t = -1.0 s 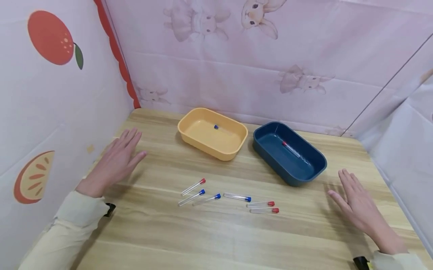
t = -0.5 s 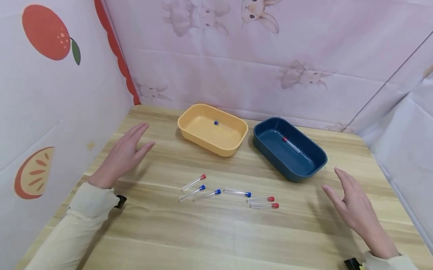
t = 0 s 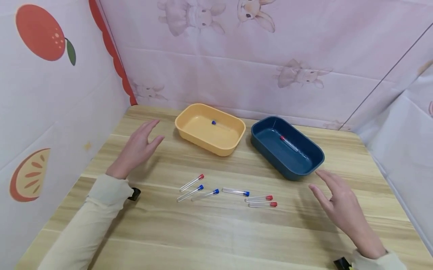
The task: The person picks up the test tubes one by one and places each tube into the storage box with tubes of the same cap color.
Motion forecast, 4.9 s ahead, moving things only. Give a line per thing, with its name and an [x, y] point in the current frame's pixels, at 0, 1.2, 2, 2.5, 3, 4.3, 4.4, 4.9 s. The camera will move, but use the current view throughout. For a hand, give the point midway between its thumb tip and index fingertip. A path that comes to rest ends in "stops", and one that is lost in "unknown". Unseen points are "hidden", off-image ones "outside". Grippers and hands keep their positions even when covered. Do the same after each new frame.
yellow storage box: [210, 130] [210, 130] [210, 130] [210, 129] [208, 131] [201, 137] [200, 138] [199, 140]
blue-capped test tube: [236, 192] [236, 192] [236, 192] [236, 192] [236, 191] [237, 184] [237, 183] [243, 179]
left hand: [159, 128] [171, 120] [178, 119] [179, 119] [180, 123] [170, 132] [169, 133] [166, 137]
right hand: [309, 179] [265, 182] [244, 185] [236, 186] [232, 188] [233, 183] [234, 183] [236, 179]

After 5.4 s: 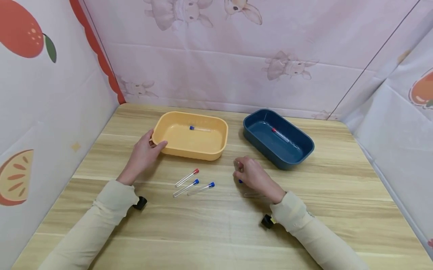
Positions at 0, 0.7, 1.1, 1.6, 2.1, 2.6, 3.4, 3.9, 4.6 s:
blue-capped test tube: [238, 171] [238, 170] [236, 170] [237, 170] [239, 170] [236, 162] [215, 133] [200, 125] [185, 129]
right hand: [231, 170] [231, 172] [231, 171] [231, 172] [233, 172] [232, 162] [210, 134] [195, 126] [180, 131]

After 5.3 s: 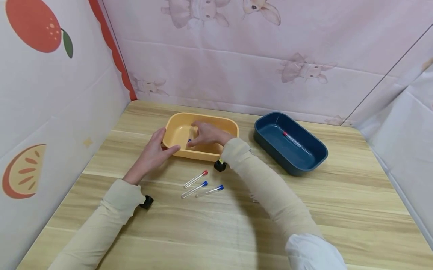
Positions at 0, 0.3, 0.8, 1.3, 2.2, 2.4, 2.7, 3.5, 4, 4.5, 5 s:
right hand: [186, 135] [186, 134] [193, 127] [203, 128] [219, 157] [220, 163] [220, 171] [216, 186] [214, 188] [214, 191] [219, 194]

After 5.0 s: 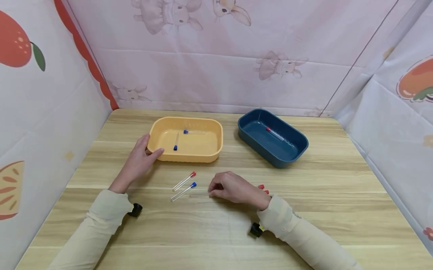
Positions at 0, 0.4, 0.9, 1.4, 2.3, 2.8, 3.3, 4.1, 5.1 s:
blue-capped test tube: [202, 194] [208, 191] [209, 187] [211, 185] [210, 186] [210, 185] [211, 185] [212, 179] [203, 144]
right hand: [206, 193] [210, 193] [210, 191] [206, 189] [205, 188] [204, 188] [205, 188] [206, 180] [197, 146]

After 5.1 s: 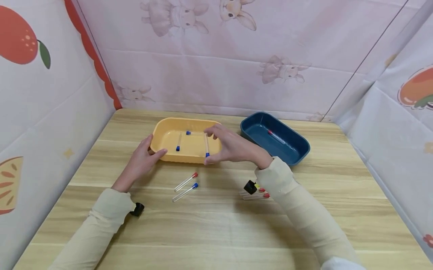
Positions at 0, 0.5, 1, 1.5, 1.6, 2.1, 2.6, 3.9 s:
blue-capped test tube: [207, 145] [202, 135] [197, 131] [191, 134] [190, 135] [188, 140] [187, 142] [189, 144]
right hand: [201, 147] [196, 137] [191, 134] [186, 136] [185, 137] [182, 141] [182, 142] [184, 139]

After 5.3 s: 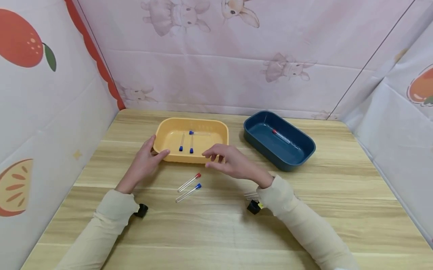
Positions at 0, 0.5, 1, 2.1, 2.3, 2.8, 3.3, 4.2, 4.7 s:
blue-capped test tube: [189, 193] [189, 193] [189, 193] [189, 194] [190, 196] [192, 199] [200, 199] [209, 191] [211, 191]
right hand: [202, 161] [201, 177] [196, 186] [193, 191] [193, 192] [198, 196] [205, 196] [207, 194] [206, 192]

